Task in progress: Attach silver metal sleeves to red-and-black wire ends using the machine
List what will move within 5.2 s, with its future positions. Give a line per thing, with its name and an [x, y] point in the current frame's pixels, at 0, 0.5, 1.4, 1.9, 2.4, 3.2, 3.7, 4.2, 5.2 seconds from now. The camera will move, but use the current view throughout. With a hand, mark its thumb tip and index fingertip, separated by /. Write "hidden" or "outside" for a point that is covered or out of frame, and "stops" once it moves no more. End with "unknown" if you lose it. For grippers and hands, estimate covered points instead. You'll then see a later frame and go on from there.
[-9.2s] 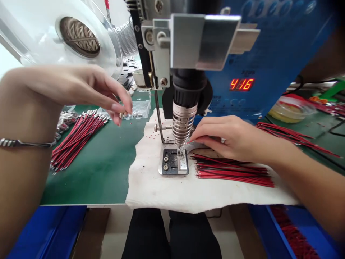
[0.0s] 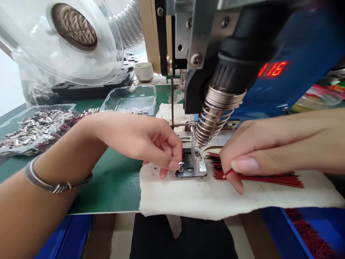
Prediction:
small silver metal sleeve: [181, 164] [183, 163] [185, 165] [184, 167] [185, 166] [187, 166] [192, 184] stops
red-and-black wire: [230, 173] [239, 180] [239, 175] [226, 173] [226, 176] [222, 178] [219, 179] stops
left hand: [172, 174]/[167, 178] [184, 170]/[172, 178] [186, 169]/[174, 179] [194, 176]/[172, 180] [189, 173]/[174, 180] [188, 179]/[175, 181] [189, 167]/[178, 174] [192, 167]/[175, 175] [190, 165]/[172, 174]
right hand: [229, 176]/[237, 191] [234, 183]/[253, 187] [234, 176]/[251, 182] [230, 178]/[241, 183] [230, 181]/[241, 184] [227, 188]/[235, 185] [218, 184]/[222, 190] [218, 183]/[222, 181] [216, 186]/[219, 190]

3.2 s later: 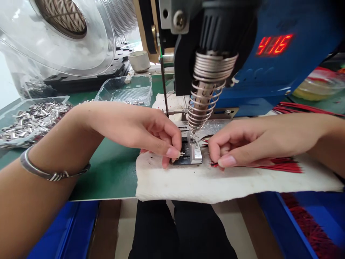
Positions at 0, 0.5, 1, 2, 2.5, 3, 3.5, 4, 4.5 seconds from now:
small silver metal sleeve: [182, 154] [187, 171] stops
red-and-black wire: [217, 164] [215, 166] [213, 168] [213, 168] [216, 168] [227, 164] [227, 165] [227, 166] hidden
left hand: [182, 165]/[169, 169] [184, 154]/[174, 162] [186, 154]/[170, 163] [185, 152]/[168, 163] [186, 152]/[170, 163] [186, 153]/[172, 160] [189, 152]/[168, 161] [190, 150]/[167, 163] [187, 152]/[170, 161]
right hand: [220, 173]/[230, 171] [212, 170]/[218, 177] [212, 169]/[218, 169] [210, 172]/[215, 177] [214, 173]/[214, 173] [215, 179]/[217, 176] [214, 178]/[218, 176] [215, 179]/[215, 177] unknown

